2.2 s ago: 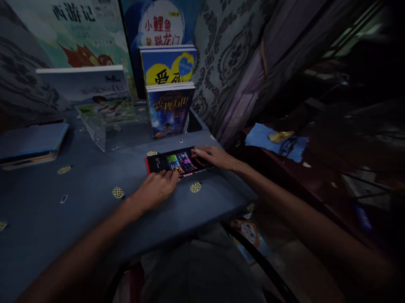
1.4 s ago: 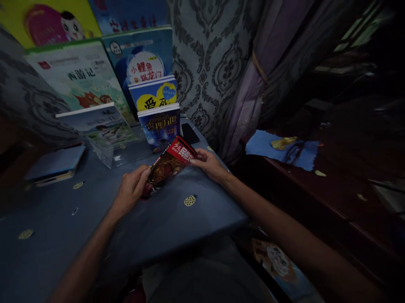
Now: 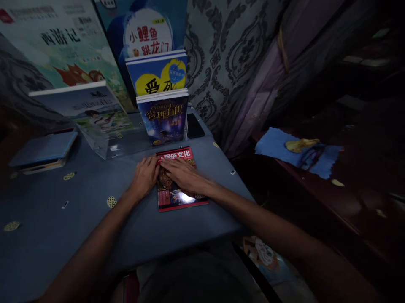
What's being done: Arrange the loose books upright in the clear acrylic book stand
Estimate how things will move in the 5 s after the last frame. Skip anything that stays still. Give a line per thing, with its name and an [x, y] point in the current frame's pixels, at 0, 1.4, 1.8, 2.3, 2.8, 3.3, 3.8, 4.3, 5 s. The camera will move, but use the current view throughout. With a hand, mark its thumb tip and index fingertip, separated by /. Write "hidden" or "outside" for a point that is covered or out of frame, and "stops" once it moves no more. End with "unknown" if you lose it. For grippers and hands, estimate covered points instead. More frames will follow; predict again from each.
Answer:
red magazine with a mask on the cover: [180, 179] [181, 177] [181, 175] [178, 173] [181, 178] [180, 178] [181, 175] [179, 167] [180, 167]
left hand: [158, 166]/[160, 158] [186, 179]/[195, 172] [196, 209]/[212, 205] [197, 203]/[211, 197] [163, 166]/[166, 164] [163, 166]/[165, 163] [184, 205]/[184, 179] [182, 193]/[183, 170] [181, 193]/[182, 170]
right hand: [168, 173]/[158, 165] [187, 153]/[177, 149] [187, 153]/[177, 149] [185, 157]/[175, 154] [174, 159]/[163, 154] [188, 150]/[178, 146] [187, 151]/[177, 147] [185, 150]/[176, 147] [188, 148]/[182, 142]

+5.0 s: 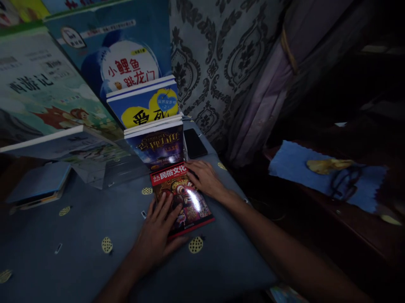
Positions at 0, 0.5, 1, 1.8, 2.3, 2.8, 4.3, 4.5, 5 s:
red magazine with a mask on the cover: [180, 199] [180, 198] [178, 201] [178, 199] [177, 197] [178, 199] [172, 209] stops
left hand: [182, 234]/[182, 204] [153, 188]/[156, 176] [162, 257]/[172, 239] [184, 178]/[187, 171] [202, 220]/[208, 209] [203, 228]/[213, 217] [194, 254]/[189, 253] stops
right hand: [188, 173]/[181, 166] [186, 172]/[180, 165] [185, 172]/[180, 166] [196, 172]/[186, 168] [194, 173]/[185, 169] [191, 176]/[183, 169] [172, 189]/[166, 180] [173, 188]/[167, 179] [152, 222]/[141, 217]

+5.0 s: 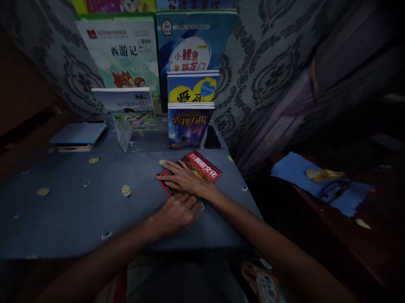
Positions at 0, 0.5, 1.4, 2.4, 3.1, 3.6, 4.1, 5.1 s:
left hand: [198, 210]/[194, 210] [196, 210]/[192, 212] [195, 199]/[190, 201] [169, 168]/[175, 169] [170, 170]/[175, 169] [170, 170]/[176, 169] [173, 171]/[177, 169] [174, 173]/[179, 168]
right hand: [167, 183]/[158, 178] [166, 188]/[160, 186] [191, 165]/[189, 157] [178, 200]/[171, 194] [215, 181]/[208, 178] [215, 180]/[209, 181] stops

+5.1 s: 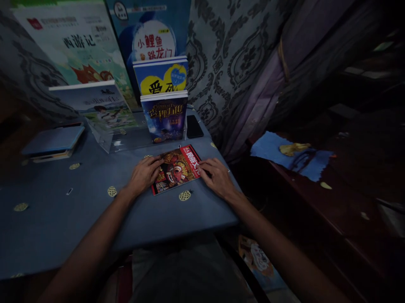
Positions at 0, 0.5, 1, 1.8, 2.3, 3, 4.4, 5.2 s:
left hand: [159, 167]/[164, 162] [162, 171]/[173, 166] [161, 170]/[170, 163] [167, 172]/[170, 169] [168, 163]/[170, 158] [167, 159]/[167, 152] [168, 163]/[171, 158] [188, 195]/[195, 188]
right hand: [199, 169]/[194, 170] [200, 169]/[195, 171] [198, 171]/[196, 171] [188, 160]/[184, 154] [183, 158]/[179, 152] [181, 156]/[178, 149] [198, 190]/[190, 185] [198, 190]/[190, 186]

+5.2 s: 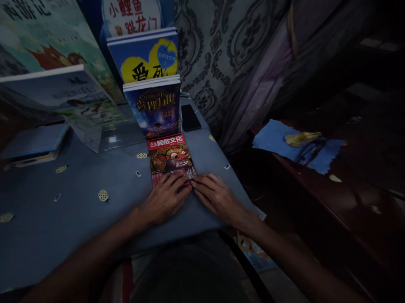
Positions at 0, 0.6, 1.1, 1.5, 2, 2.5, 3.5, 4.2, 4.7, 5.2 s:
red magazine with a mask on the cover: [171, 161] [171, 160] [171, 161] [171, 162] [171, 164] [162, 166] stops
left hand: [185, 195]/[192, 187] [168, 198]/[179, 188] [155, 200]/[167, 191] [154, 199]/[164, 192] [153, 196]/[157, 192] [151, 187]/[146, 174] [154, 190]/[147, 173] [155, 188]/[148, 166] [155, 151]/[152, 152] [153, 144]/[148, 154]
right hand: [195, 190]/[186, 186] [195, 190]/[186, 184] [193, 194]/[183, 185] [197, 194]/[189, 186] [190, 204]/[182, 195] [149, 211]/[152, 209] [173, 150]/[172, 139] [162, 177]/[161, 162] [163, 177]/[163, 162] [171, 161]/[185, 137]

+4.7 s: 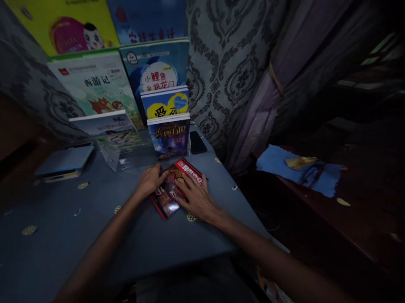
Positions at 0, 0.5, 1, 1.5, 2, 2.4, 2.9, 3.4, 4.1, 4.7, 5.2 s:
left hand: [168, 171]/[164, 172] [167, 165]/[161, 174] [163, 161]/[160, 171] [160, 172]/[158, 178] [189, 183]/[183, 179] [196, 185]/[187, 177] [197, 179]/[187, 180] [196, 178]/[187, 180] [166, 196]/[165, 193] [179, 217]/[172, 205] [174, 212]/[173, 215]
right hand: [175, 196]/[174, 182] [182, 181]/[194, 160] [189, 175]/[188, 173] [194, 169]/[195, 166] [202, 168]/[198, 157] [204, 170]/[194, 160] [207, 170]/[198, 160] [209, 169]/[200, 155] [194, 176]/[187, 170] [191, 181]/[184, 173] [192, 180]/[186, 174]

